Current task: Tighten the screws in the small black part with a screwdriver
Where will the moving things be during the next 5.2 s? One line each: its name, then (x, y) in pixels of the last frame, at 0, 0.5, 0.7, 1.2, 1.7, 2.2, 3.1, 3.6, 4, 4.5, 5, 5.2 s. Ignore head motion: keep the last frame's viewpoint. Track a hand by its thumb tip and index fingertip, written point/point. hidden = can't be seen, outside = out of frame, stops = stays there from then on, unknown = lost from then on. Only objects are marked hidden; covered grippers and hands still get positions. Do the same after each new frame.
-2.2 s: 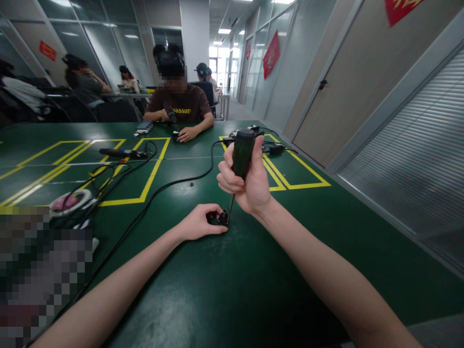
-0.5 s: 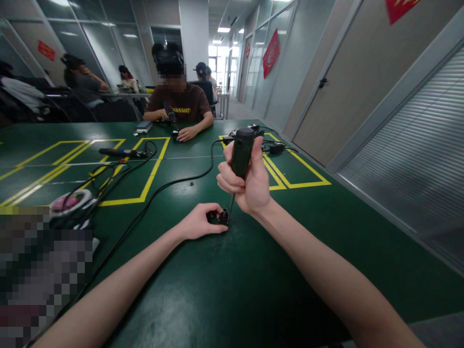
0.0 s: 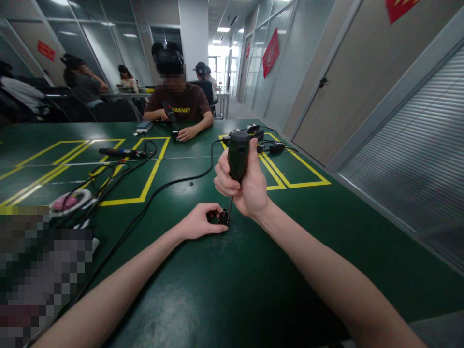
right hand: (254, 123)/(229, 171) (258, 123)/(231, 168) (257, 122)/(232, 170) (255, 124)/(229, 170) (258, 124)/(233, 171) (254, 134)/(232, 169) (257, 134)/(231, 172) (260, 135)/(230, 174) (257, 130)/(228, 167) (253, 129)/(226, 164) (251, 127)/(229, 169) (256, 124)/(232, 172)

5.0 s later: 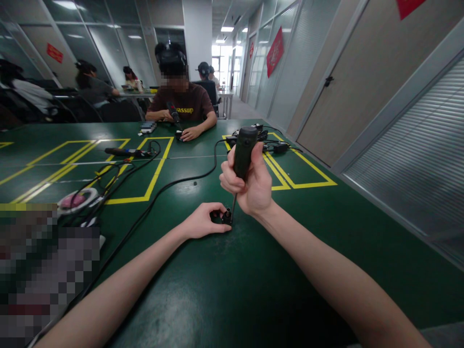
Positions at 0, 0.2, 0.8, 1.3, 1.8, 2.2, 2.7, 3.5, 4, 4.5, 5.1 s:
right hand: (258, 126)/(234, 168) (262, 123)/(237, 172) (257, 129)/(234, 170) (256, 132)/(230, 167) (252, 134)/(228, 175) (251, 136)/(230, 179) (252, 139)/(230, 167) (255, 134)/(229, 173) (256, 130)/(228, 172) (254, 138)/(231, 170) (257, 136)/(228, 173)

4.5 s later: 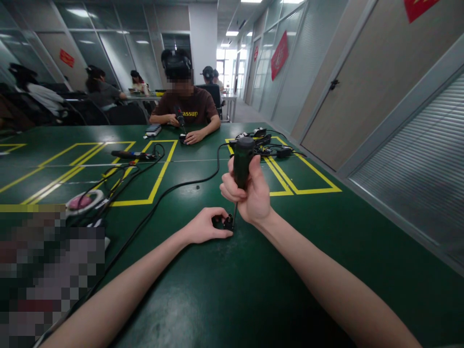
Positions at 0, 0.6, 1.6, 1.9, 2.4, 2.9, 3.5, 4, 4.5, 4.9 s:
right hand: (256, 151)/(234, 178) (259, 148)/(231, 181) (257, 145)/(236, 179) (257, 144)/(236, 182) (256, 140)/(236, 183) (259, 143)/(234, 176) (258, 142)/(237, 181) (257, 140)/(235, 181) (258, 141)/(237, 184) (259, 147)/(233, 175)

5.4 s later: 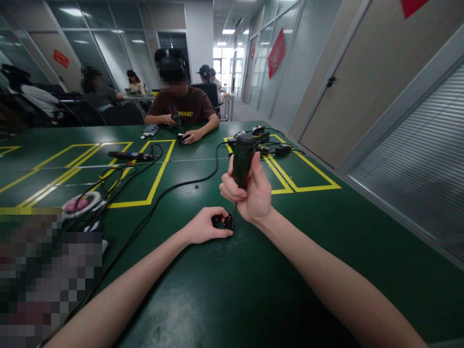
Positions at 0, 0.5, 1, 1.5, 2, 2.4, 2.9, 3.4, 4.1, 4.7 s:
right hand: (254, 143)/(235, 181) (253, 141)/(232, 183) (254, 142)/(233, 187) (252, 142)/(231, 175) (251, 141)/(230, 182) (249, 142)/(230, 184) (250, 146)/(224, 175) (251, 148)/(225, 181) (252, 150)/(228, 178) (251, 146)/(229, 182)

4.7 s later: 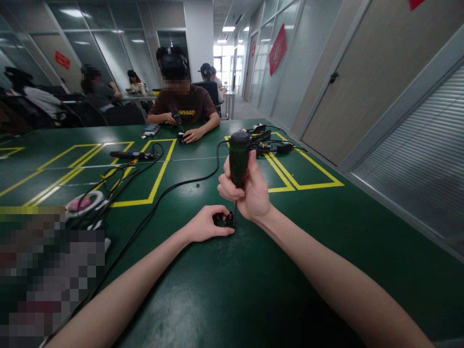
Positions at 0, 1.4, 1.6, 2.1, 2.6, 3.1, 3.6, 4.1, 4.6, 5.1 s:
small black part: (224, 219) (224, 220) (224, 220) (224, 221) (230, 223) (230, 223) (236, 222) stops
left hand: (234, 231)/(229, 225) (234, 231)/(229, 225) (235, 231)/(229, 225) (234, 232)/(230, 224) (214, 173)/(223, 149) (242, 172)/(250, 128) (243, 178)/(245, 126) (244, 183)/(251, 129) (248, 189)/(250, 130) (247, 191)/(251, 127)
right hand: (251, 142)/(230, 179) (249, 139)/(230, 183) (251, 139)/(231, 184) (252, 137)/(233, 184) (251, 140)/(231, 185) (253, 148)/(232, 184) (233, 235)/(224, 210) (229, 231)/(228, 222) stops

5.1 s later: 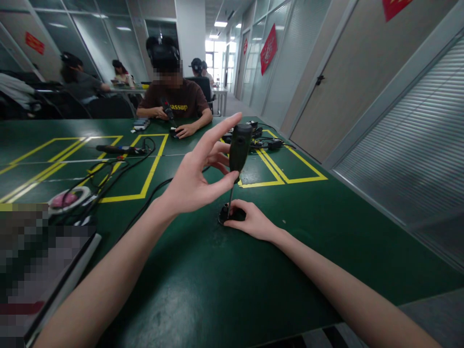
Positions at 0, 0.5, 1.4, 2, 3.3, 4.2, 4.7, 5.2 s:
left hand: (243, 179)/(248, 117) (244, 179)/(246, 117) (243, 181)/(243, 118) (245, 179)/(246, 120) (247, 183)/(243, 121) (247, 183)/(246, 124) (245, 182)/(244, 124) (243, 182)/(246, 136)

